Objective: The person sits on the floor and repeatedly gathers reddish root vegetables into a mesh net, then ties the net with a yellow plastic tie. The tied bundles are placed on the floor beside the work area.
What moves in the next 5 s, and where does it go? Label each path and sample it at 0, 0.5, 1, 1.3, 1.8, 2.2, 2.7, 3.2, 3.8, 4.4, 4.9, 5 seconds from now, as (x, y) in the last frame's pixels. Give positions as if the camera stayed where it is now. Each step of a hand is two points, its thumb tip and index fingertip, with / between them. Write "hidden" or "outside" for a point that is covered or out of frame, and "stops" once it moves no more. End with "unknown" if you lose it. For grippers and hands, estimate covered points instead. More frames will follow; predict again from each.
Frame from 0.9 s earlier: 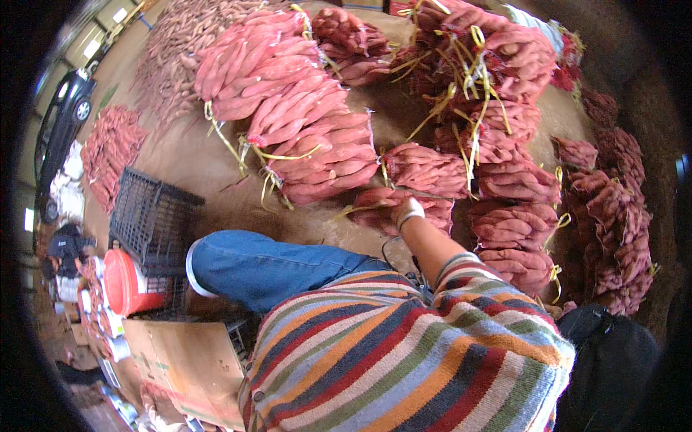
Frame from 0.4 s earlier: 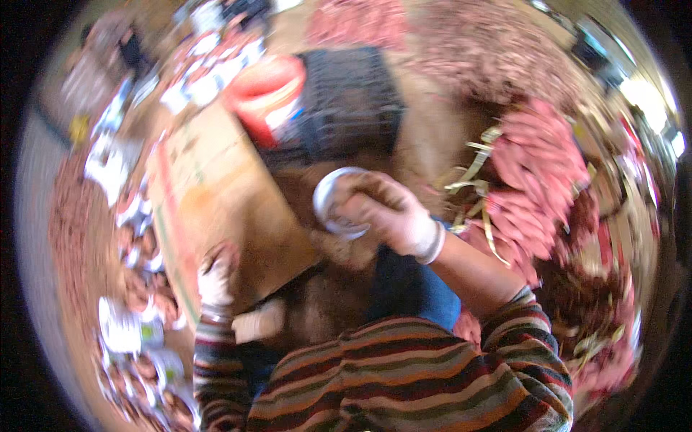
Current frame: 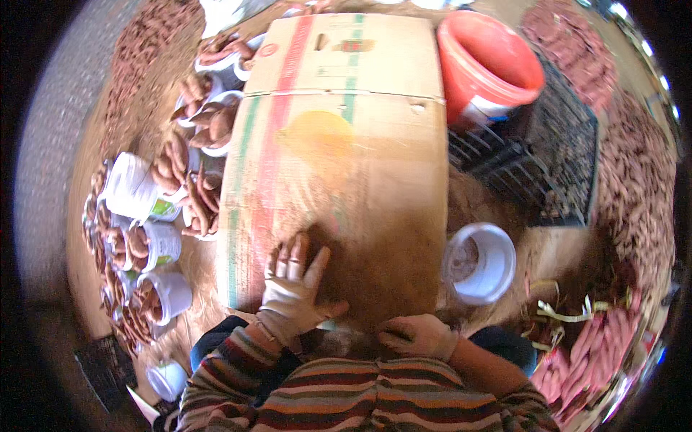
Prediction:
left hand: (343, 305)/(320, 248) (360, 306)/(339, 252) (284, 243)/(260, 221) unknown
right hand: (386, 339)/(385, 326) (397, 308)/(405, 306) (289, 243)/(277, 269) unknown

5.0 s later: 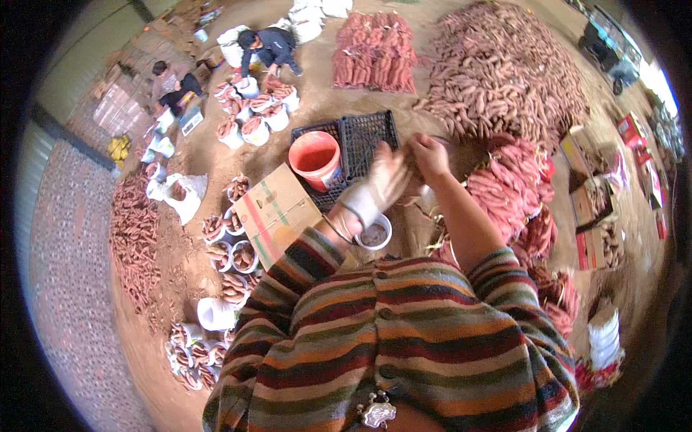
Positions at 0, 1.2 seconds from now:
left hand: (385, 148)/(411, 139) (335, 190)/(333, 193)
right hand: (401, 141)/(400, 141) (478, 143)/(486, 142)

